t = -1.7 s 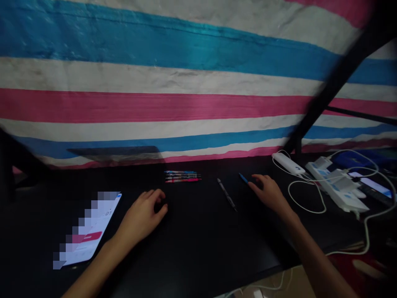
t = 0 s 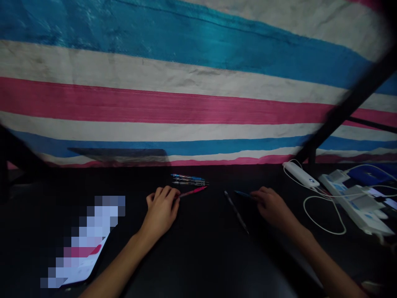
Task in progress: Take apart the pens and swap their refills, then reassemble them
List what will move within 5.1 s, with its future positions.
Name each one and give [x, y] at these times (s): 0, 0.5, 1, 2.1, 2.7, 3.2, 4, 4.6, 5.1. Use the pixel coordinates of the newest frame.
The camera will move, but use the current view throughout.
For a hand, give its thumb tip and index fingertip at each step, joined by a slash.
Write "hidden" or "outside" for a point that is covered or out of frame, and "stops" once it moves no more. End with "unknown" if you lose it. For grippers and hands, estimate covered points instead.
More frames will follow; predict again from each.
blue and red pen: [247, 195] [236, 205] [234, 199] [233, 191] stops
pink pen: [190, 192] [189, 194] [193, 188] [192, 207] [186, 222] [195, 200] [196, 203] [197, 209] [194, 201]
left hand: [178, 198]/[182, 195] [176, 199]/[182, 195] [180, 196]/[183, 190] [182, 208]/[184, 204] [179, 203]/[171, 217] [178, 205]/[180, 198] [176, 207]/[177, 215] [180, 215]/[178, 223] [178, 202]/[179, 197]
right hand: [262, 201]/[251, 195] [242, 204]/[234, 197] [228, 206]/[225, 197] [205, 209]/[208, 213] [196, 225]/[194, 236] [208, 203]/[202, 202] [212, 203]/[206, 201] [212, 204]/[210, 208] [208, 205]/[206, 201]

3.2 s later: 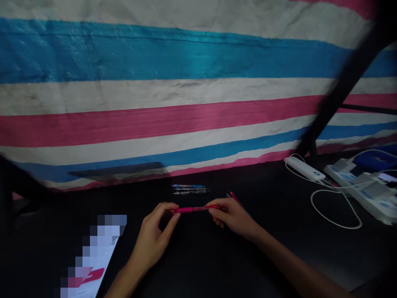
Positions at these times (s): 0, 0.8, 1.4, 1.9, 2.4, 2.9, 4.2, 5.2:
pink pen: [195, 209] [197, 213] [198, 218] [194, 210] [195, 207] [196, 207] [196, 200] [199, 210]
left hand: [179, 216]/[180, 209] [177, 219]/[178, 227] [181, 227]/[181, 236] [178, 213]/[179, 208] [179, 212]/[180, 209] [179, 213]/[181, 210] [172, 209]/[173, 203] [185, 219]/[184, 215]
right hand: [209, 210]/[203, 211] [212, 210]/[206, 209] [213, 212]/[212, 216] [208, 213]/[206, 209] [211, 205]/[208, 206] [210, 208]/[210, 202] [220, 198]/[223, 188] [211, 208]/[213, 202]

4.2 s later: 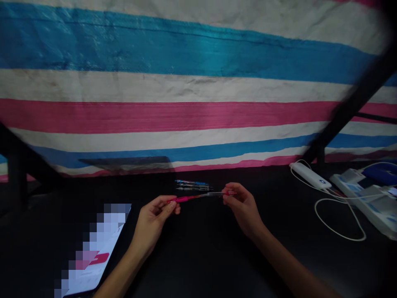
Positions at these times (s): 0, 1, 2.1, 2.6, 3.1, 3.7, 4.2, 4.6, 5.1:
pink pen: [200, 196] [202, 206] [201, 208] [201, 210] [201, 211] [205, 210] [210, 211] [214, 208] [222, 206]
left hand: [176, 203]/[177, 198] [188, 213]/[187, 210] [187, 213]/[186, 209] [186, 213]/[186, 209] [185, 214]/[186, 210] [188, 224]/[194, 215] [198, 222]/[202, 234] [203, 226]/[203, 234] [196, 223]/[197, 217]
right hand: [224, 197]/[227, 188] [215, 205]/[217, 200] [215, 205]/[215, 206] [214, 205]/[216, 214] [215, 209]/[219, 213] [219, 200]/[226, 210] [219, 204]/[216, 203] [221, 199]/[215, 198] [237, 170]/[233, 193]

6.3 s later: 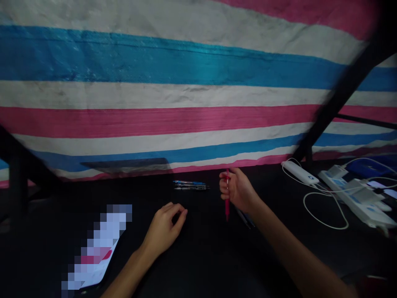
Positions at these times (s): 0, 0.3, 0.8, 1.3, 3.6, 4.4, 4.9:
pink pen: [227, 196] [242, 199] [237, 194] [236, 194] [227, 191] stops
clear pen with grey grip: [192, 189] [192, 189] [192, 189] [192, 189] [195, 199] [201, 202] [199, 210]
left hand: [187, 211]/[187, 218] [190, 213]/[189, 220] [190, 213]/[190, 219] [189, 194]/[190, 188] [198, 202]/[198, 197] [191, 206]/[190, 202] [193, 214]/[187, 216]
right hand: [228, 170]/[224, 177] [236, 189]/[236, 179] [234, 196]/[233, 194] [231, 200]/[232, 195] [217, 205]/[212, 195] [213, 197]/[216, 213] [210, 206]/[213, 214]

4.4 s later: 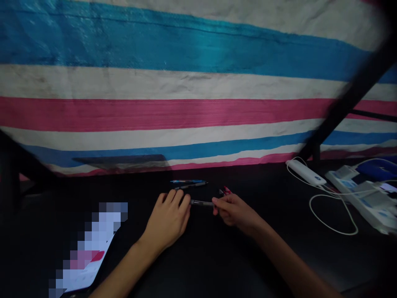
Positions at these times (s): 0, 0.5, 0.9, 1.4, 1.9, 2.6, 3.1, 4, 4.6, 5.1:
clear pen with grey grip: [200, 203] [198, 211] [197, 213] [198, 204] [201, 198] [200, 197] [201, 195] [200, 197] [202, 196] [203, 191]
left hand: [188, 206]/[188, 202] [191, 214]/[185, 217] [192, 221]/[186, 229] [181, 205]/[185, 202] [181, 202]/[183, 201] [180, 198]/[180, 195] [181, 199]/[180, 195] [181, 200]/[182, 196] [183, 201]/[183, 196] [178, 197]/[178, 192]
right hand: [212, 198]/[215, 215] [209, 207]/[212, 216] [208, 216]/[202, 212] [213, 202]/[218, 216] [217, 200]/[213, 194] [217, 196]/[215, 203] [217, 198]/[215, 193] [216, 195]/[214, 202] [216, 198]/[217, 195] [221, 194]/[221, 188]

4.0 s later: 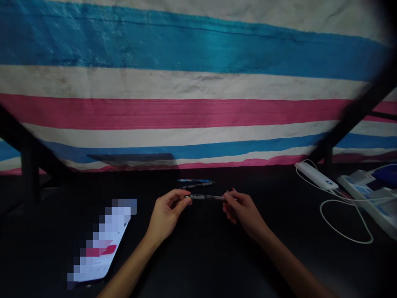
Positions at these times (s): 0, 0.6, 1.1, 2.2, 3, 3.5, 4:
right hand: [225, 195]/[222, 202] [225, 199]/[225, 195] [230, 195]/[229, 189] [226, 196]/[226, 200] [223, 199]/[222, 200] [223, 200]/[222, 205] [221, 200]/[220, 209]

